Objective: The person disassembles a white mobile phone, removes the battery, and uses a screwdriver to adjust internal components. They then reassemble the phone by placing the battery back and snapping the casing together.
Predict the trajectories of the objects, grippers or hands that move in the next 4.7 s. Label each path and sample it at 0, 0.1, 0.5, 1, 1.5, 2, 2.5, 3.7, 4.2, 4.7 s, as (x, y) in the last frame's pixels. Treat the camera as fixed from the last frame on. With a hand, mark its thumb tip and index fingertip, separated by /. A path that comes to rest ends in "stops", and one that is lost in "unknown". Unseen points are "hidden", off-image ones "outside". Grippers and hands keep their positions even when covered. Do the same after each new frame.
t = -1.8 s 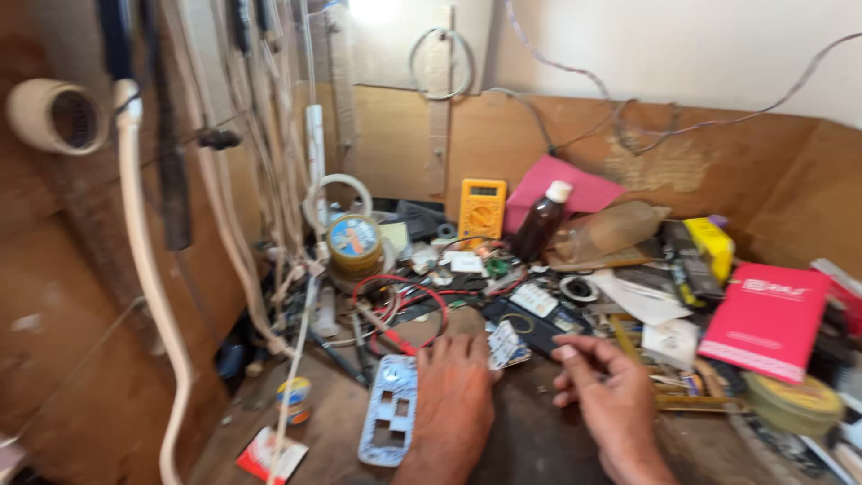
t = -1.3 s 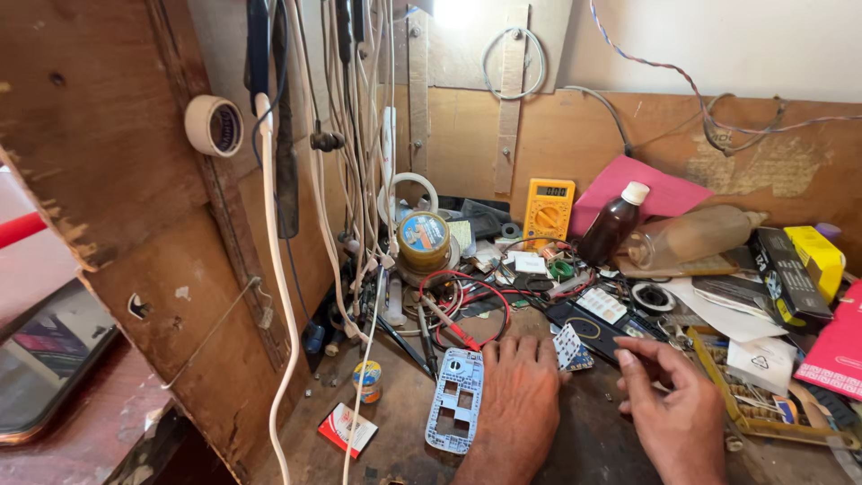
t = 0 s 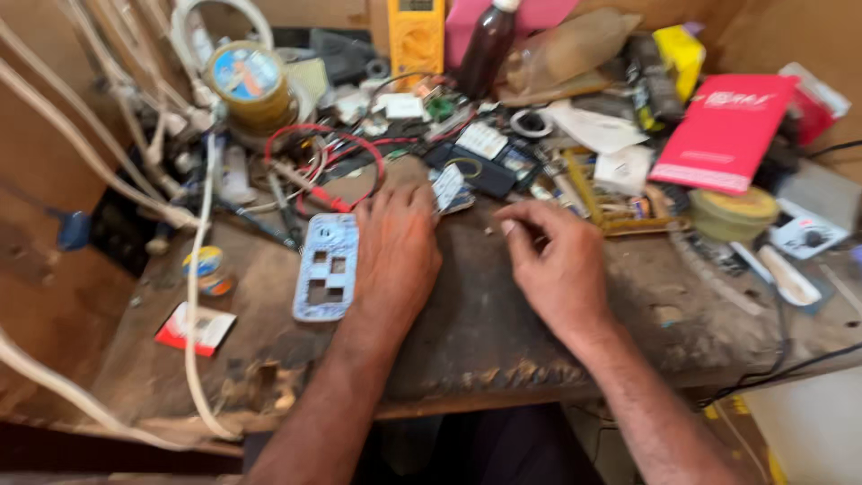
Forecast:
phone circuit board with screen and keypad: (448, 191) (459, 199) (455, 196) (454, 195) (448, 195) (452, 197) (449, 197) (445, 203) (437, 204) (436, 203)
left hand: (430, 225)/(429, 202) (442, 225)/(440, 204) (440, 221)/(437, 196) (425, 238)/(431, 195) (420, 243)/(422, 189) (429, 242)/(429, 193) (430, 224)/(432, 199) (445, 226)/(434, 179) (449, 225)/(420, 172) (448, 224)/(420, 172)
right hand: (508, 227)/(505, 218) (519, 229)/(515, 220) (514, 229)/(510, 218) (510, 241)/(507, 231) (597, 202)/(596, 186) (503, 218)/(502, 212) (492, 225)/(487, 213) (501, 230)/(507, 225) (632, 209)/(635, 196) (805, 251)/(847, 262)

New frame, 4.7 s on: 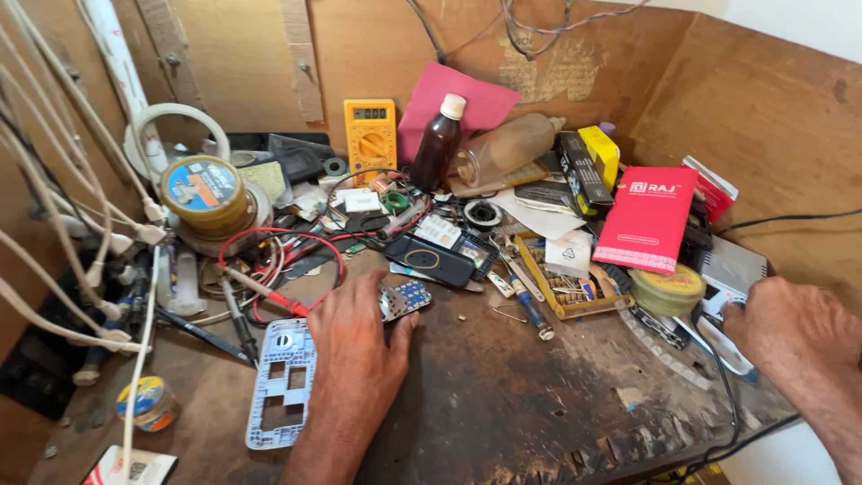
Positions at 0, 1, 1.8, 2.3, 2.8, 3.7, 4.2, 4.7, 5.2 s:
opened dark phone with white label: (455, 240) (455, 240) (455, 240) (455, 240) (455, 240) (455, 240) (455, 240) (451, 247) (444, 256)
left hand: (413, 320)/(382, 271) (411, 323)/(384, 277) (408, 320)/(387, 277) (401, 321)/(388, 300) (389, 325)/(390, 304) (392, 328)/(395, 304) (394, 330)/(394, 308) (392, 326)/(393, 306) (382, 333)/(387, 309)
right hand: (727, 315)/(761, 322) (722, 309)/(764, 326) (550, 265)/(598, 193) (455, 290)/(465, 263) (518, 255)/(524, 245) (543, 280)/(553, 279) (512, 264)/(514, 256) (485, 253)/(485, 246) (483, 272)/(494, 266)

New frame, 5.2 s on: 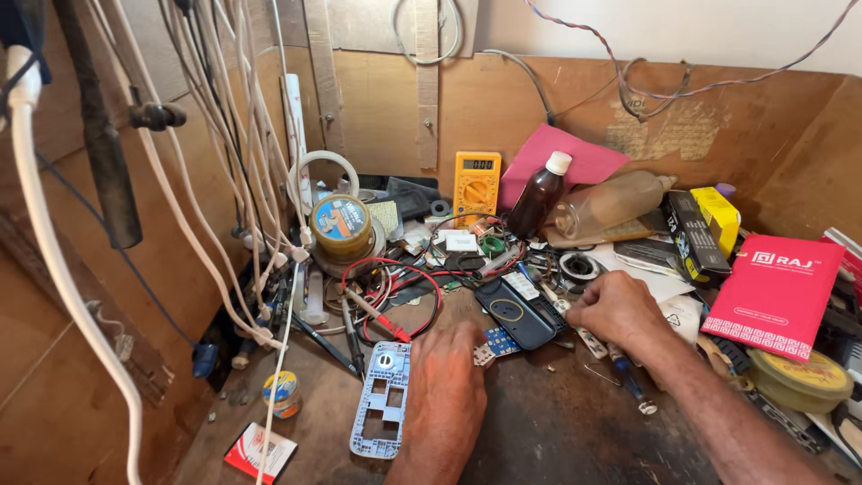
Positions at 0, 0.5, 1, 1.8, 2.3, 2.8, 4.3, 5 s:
white and green toothbrush: (582, 331) (574, 283) (557, 305) (529, 344) (540, 343) (553, 352) (511, 371) (521, 358)
dark blue phone cover with rubber band on top: (513, 314) (513, 314) (510, 297) (545, 306) stops
opened dark phone with white label: (533, 296) (530, 292) (525, 279) (548, 286) stops
right hand: (573, 318)/(585, 313) (579, 300)/(588, 283) (512, 319)/(545, 296) (543, 356)/(545, 341) (539, 359)/(542, 337) (549, 365)/(553, 346) (513, 375)/(506, 343) (521, 369)/(519, 347)

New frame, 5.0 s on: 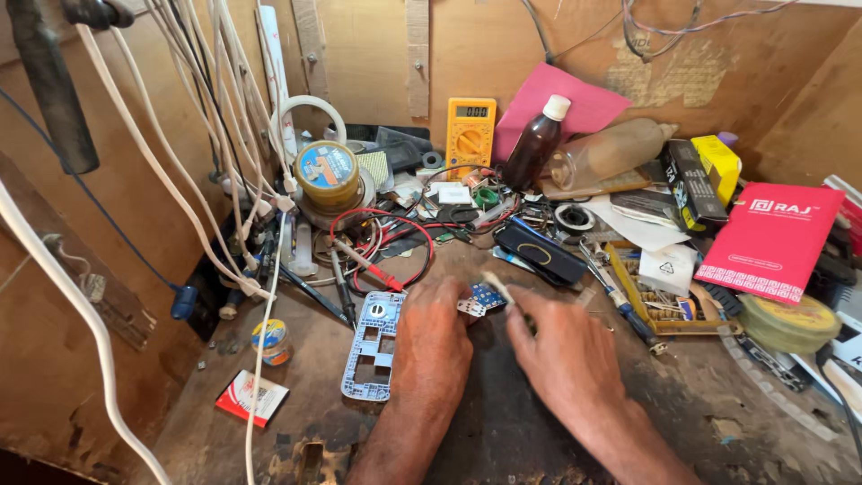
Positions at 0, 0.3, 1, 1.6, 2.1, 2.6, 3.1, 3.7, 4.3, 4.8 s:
phone circuit board with screen and keypad: (481, 299) (480, 301) (484, 298) (489, 300) (483, 298) (480, 287) (477, 281) (478, 285) (479, 296) (488, 291)
white and green toothbrush: (515, 304) (502, 310) (525, 333) (549, 319) (567, 285) (615, 294) (617, 333) stops
left hand: (459, 313)/(463, 294) (461, 311)/(463, 293) (462, 308)/(465, 291) (463, 311)/(467, 293) (467, 311)/(461, 273) (486, 309)/(439, 233) (485, 307)/(441, 230) (479, 291)/(471, 275) (477, 295)/(472, 284) (477, 285)/(470, 279)
right hand: (513, 318)/(512, 297) (502, 319)/(498, 294) (526, 338)/(523, 317) (538, 326)/(543, 298) (563, 294)/(568, 276) (591, 277)/(620, 253) (484, 274)/(491, 263) (511, 265)/(504, 261) (509, 262)/(495, 281) (518, 275)/(509, 265)

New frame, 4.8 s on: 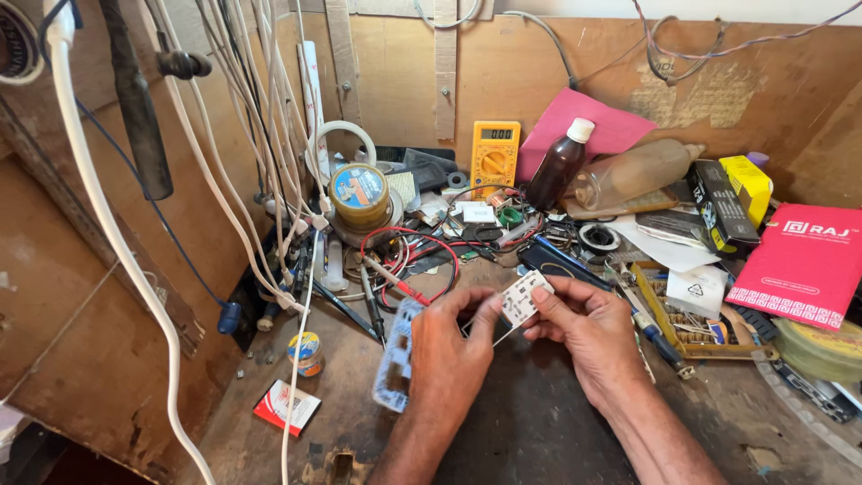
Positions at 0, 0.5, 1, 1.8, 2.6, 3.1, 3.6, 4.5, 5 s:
phone circuit board with screen and keypad: (509, 306) (510, 311) (514, 288) (522, 300) (529, 300) (537, 294) (550, 285) (502, 276) (498, 281)
light blue phone housing: (397, 354) (397, 354) (397, 354) (397, 354) (397, 354) (428, 371) (487, 299) (483, 277) (481, 287)
left hand: (499, 300)/(492, 294) (521, 288)/(508, 293) (490, 291)/(482, 282) (488, 284)/(470, 251) (450, 253)/(427, 250) (430, 336)/(394, 302) (460, 264)/(456, 263) (475, 285)/(474, 257) (474, 287)/(473, 261)
right hand: (538, 290)/(530, 281) (549, 279)/(532, 282) (563, 278)/(549, 278) (513, 322)/(522, 278) (515, 315)/(538, 289) (521, 308)/(549, 283) (533, 295)/(563, 275) (489, 289)/(512, 268) (487, 296)/(511, 276)

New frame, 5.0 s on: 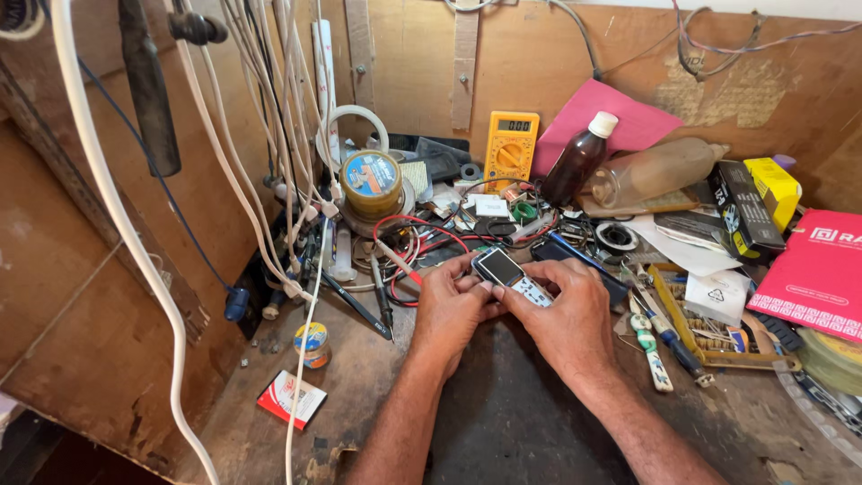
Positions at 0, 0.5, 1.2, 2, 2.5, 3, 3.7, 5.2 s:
left hand: (488, 284)/(487, 257) (487, 284)/(486, 256) (503, 280)/(494, 268) (506, 280)/(484, 252) (505, 283)/(482, 250) (510, 288)/(486, 259) (512, 287)/(503, 253) (522, 301)/(527, 282)
right hand: (502, 293)/(527, 274) (503, 296)/(524, 274) (506, 326)/(531, 277) (527, 310)/(530, 308) (529, 312)/(529, 306) (536, 307)/(530, 303) (545, 292)/(547, 285) (567, 246)/(543, 254)

